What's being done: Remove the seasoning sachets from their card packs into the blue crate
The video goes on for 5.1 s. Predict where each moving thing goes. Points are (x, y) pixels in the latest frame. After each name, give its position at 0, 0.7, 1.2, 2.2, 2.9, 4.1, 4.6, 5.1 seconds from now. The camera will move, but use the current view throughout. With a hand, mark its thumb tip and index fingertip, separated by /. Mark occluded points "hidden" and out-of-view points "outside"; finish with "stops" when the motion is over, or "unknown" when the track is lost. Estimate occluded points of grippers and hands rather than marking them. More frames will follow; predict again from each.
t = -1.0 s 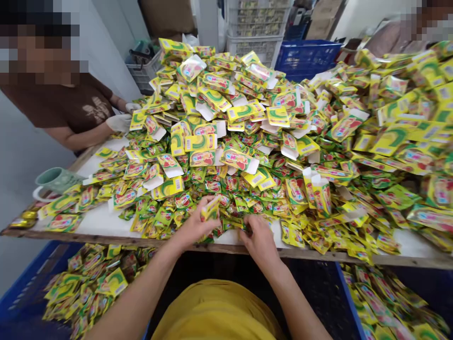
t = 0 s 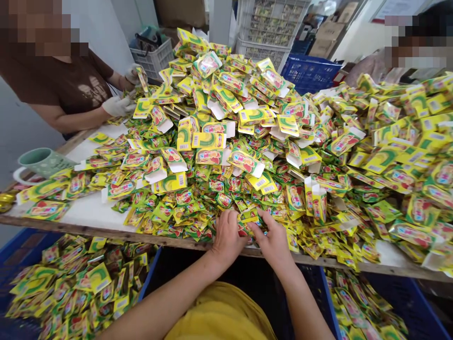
yellow card pack: (243, 230) (228, 227) (231, 230) (232, 231) (232, 231) (232, 230) (235, 232) hidden
left hand: (245, 229)/(240, 220) (237, 232)/(236, 224) (230, 228)/(233, 220) (230, 225)/(236, 222) (227, 231)/(235, 223) (228, 230)/(235, 221) (227, 232)/(234, 224) (127, 269)/(128, 266)
right hand: (251, 223)/(251, 214) (234, 223)/(229, 225) (235, 227)/(231, 223) (235, 223)/(234, 223) (235, 222)/(233, 227) (237, 226)/(234, 225) (257, 233)/(250, 229) (297, 235)/(297, 235)

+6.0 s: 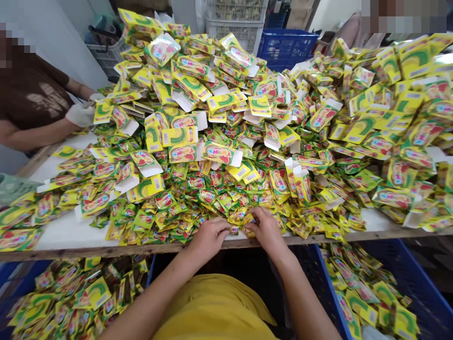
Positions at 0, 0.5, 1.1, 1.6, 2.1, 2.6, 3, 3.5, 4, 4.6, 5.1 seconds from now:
yellow card pack: (222, 154) (224, 155) (227, 218) (213, 225) (209, 230) (208, 228) (207, 227) (208, 228) (208, 233) (150, 253) hidden
small yellow seasoning sachets: (248, 225) (247, 224) (235, 206) (215, 216) hidden hidden hidden hidden hidden hidden hidden
left hand: (229, 231)/(237, 233) (216, 159)/(228, 141) (227, 225)/(225, 204) (220, 227)/(219, 220) (204, 231)/(210, 219) (207, 227)/(209, 221) (205, 222)/(207, 213) (206, 221)/(207, 218) (204, 238)/(210, 231) (138, 243)/(142, 233) (108, 267)/(108, 260)
right hand: (247, 223)/(247, 215) (251, 229)/(250, 224) (235, 210)/(232, 204) (218, 217)/(218, 222) (212, 227)/(207, 225) (213, 223)/(205, 217) (211, 219)/(204, 213) (209, 219)/(208, 216) (217, 236)/(208, 228) (227, 201)/(232, 200) (224, 207)/(220, 197)

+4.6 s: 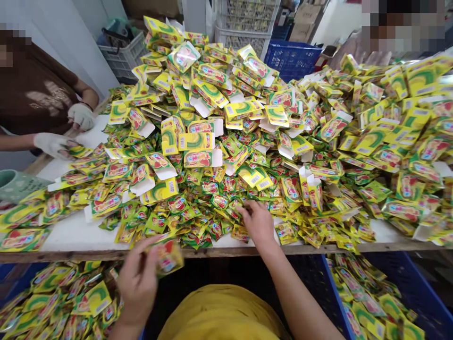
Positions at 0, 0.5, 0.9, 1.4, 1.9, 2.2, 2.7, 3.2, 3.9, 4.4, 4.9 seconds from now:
yellow card pack: (250, 176) (250, 176) (250, 176) (255, 176) (254, 199) (256, 208) (240, 208) (225, 229) (225, 241) (221, 232) (222, 232)
small yellow-green seasoning sachets: hidden hidden (289, 217) (277, 231) (285, 221) (280, 208) (254, 198) (226, 221) hidden hidden hidden
left hand: (157, 248)/(159, 237) (121, 270)/(122, 263) (249, 239)/(255, 239) (255, 179)/(268, 172) (247, 240)/(251, 223) (266, 213)/(264, 187) (250, 211)/(250, 205) (234, 234)/(232, 222) (223, 239)/(226, 229) (219, 225)/(219, 217) (224, 238)/(233, 229)
right hand: (241, 206)/(245, 206) (237, 213)/(233, 202) (285, 213)/(279, 208) (280, 230)/(286, 228) (284, 220)/(283, 216) (278, 206)/(278, 203) (259, 200)/(255, 192) (231, 223)/(227, 228) (230, 236)/(229, 231) (224, 223)/(223, 220) (265, 222)/(261, 217)

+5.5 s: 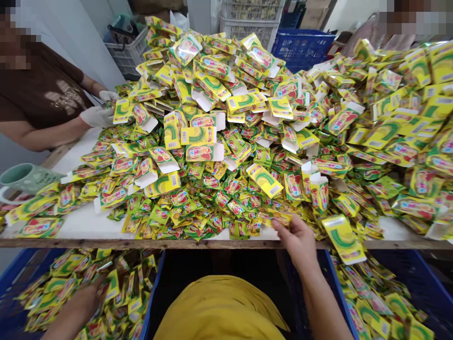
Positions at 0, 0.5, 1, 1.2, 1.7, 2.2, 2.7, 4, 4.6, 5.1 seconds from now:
yellow card pack: (264, 180) (264, 180) (264, 180) (264, 180) (264, 180) (264, 180) (264, 180) (247, 219) (242, 222) (237, 221)
small yellow seasoning sachets: (277, 220) (357, 269) (316, 260) (283, 238) (275, 223) (235, 223) (271, 223) (263, 211) hidden hidden
small yellow seasoning sachet: hidden hidden (279, 243) (270, 224) (231, 217) (214, 227) hidden hidden hidden hidden
left hand: (115, 282)/(115, 280) (257, 230)/(268, 223) (281, 232)/(277, 225) (275, 231)/(267, 217) (236, 219)/(232, 217) (215, 226)/(218, 222) (243, 218)/(251, 212) (250, 222)/(249, 220) (253, 232)/(250, 226) (244, 232)/(243, 219)
right hand: (277, 222)/(279, 219) (348, 269)/(354, 265) (316, 256)/(312, 250) (281, 235)/(276, 231) (273, 223)/(273, 223) (233, 221)/(241, 219) (268, 222)/(272, 216) (266, 212)/(263, 205) (260, 227)/(247, 223) (234, 236)/(235, 228)

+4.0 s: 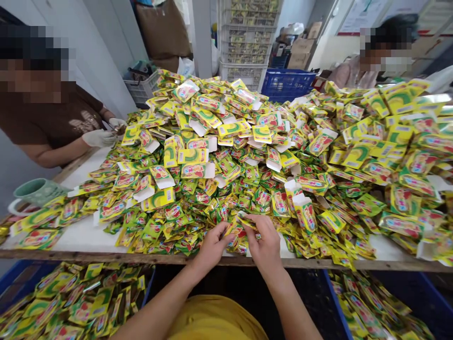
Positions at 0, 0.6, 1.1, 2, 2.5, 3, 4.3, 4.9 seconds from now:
yellow card pack: (234, 231) (229, 234) (224, 233) (224, 240) (219, 240) (222, 240) hidden hidden
small yellow seasoning sachets: hidden hidden hidden hidden hidden hidden (251, 227) (227, 217)
left hand: (235, 233)/(235, 232) (238, 243)/(237, 238) (229, 244)/(230, 231) (215, 240)/(222, 231) (217, 234)/(219, 231) (220, 234)/(223, 232) unknown
right hand: (248, 223)/(246, 216) (244, 238)/(232, 235) (219, 247)/(221, 240) (225, 236)/(223, 232) (225, 235)/(220, 228) (224, 231)/(224, 229) (251, 228)/(251, 223) (227, 219)/(223, 210)

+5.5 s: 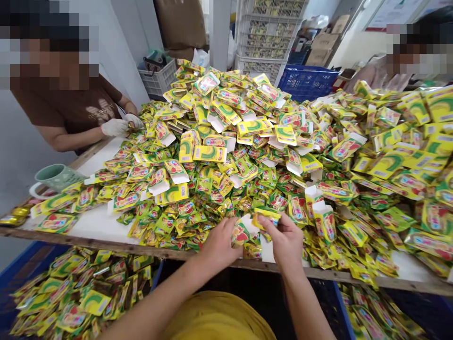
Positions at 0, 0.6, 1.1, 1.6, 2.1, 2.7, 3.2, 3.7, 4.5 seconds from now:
yellow card pack: (242, 231) (237, 236) (234, 242) (236, 242) (237, 243) (235, 242) (231, 239) (84, 301) hidden
yellow card pack: (176, 171) (176, 171) (176, 171) (176, 171) (176, 171) (176, 171) (176, 171) (176, 171) (159, 174)
small yellow seasoning sachets: (266, 217) (243, 230) hidden hidden hidden hidden hidden hidden hidden
small yellow seasoning sachets: hidden hidden hidden hidden hidden hidden (252, 250) (233, 216) (233, 216)
left hand: (236, 242)/(241, 219) (244, 243)/(243, 238) (230, 239)/(237, 235) (232, 234)/(234, 228) (235, 231)/(239, 230) (231, 245)/(237, 239) (236, 246)/(245, 241) (100, 288)/(101, 284) (152, 180)/(161, 166)
right hand: (261, 219)/(262, 212) (246, 231)/(241, 230) (246, 244)/(248, 237) (239, 232)/(234, 228) (237, 232)/(237, 229) (242, 244)/(235, 239) (252, 251)/(262, 253) (242, 215)/(231, 213) (241, 220)/(230, 210)

